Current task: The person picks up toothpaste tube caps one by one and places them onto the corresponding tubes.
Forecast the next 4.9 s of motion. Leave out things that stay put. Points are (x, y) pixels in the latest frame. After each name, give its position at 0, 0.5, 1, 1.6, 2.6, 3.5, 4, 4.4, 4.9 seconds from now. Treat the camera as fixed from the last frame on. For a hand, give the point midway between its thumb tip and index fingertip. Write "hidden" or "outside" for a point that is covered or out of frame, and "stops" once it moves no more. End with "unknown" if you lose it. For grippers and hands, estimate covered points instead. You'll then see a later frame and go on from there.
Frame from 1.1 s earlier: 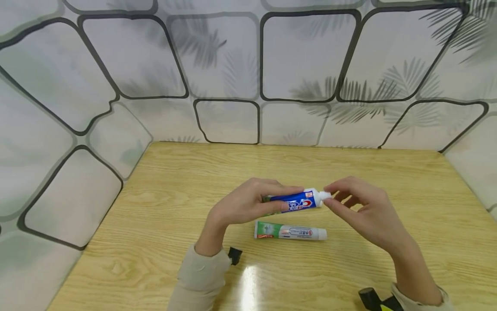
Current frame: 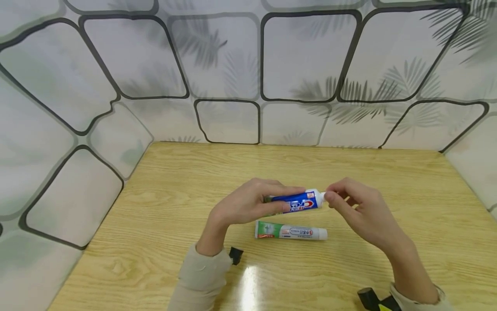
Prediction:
blue and green Crest toothpaste tube: (285, 202) (285, 205) (286, 205) (286, 208) (313, 192) (308, 175) (306, 171) (301, 168) (293, 170)
white toothpaste cap: (325, 197) (325, 201) (326, 201) (333, 203) hidden (354, 177) (350, 173) (345, 171) (330, 174)
left hand: (297, 200) (298, 204) (299, 205) (293, 205) (283, 194) (277, 171) (273, 166) (270, 163) (266, 164)
right hand: (325, 196) (322, 202) (325, 202) (340, 204) (365, 191) (353, 176) (352, 168) (344, 171) (333, 176)

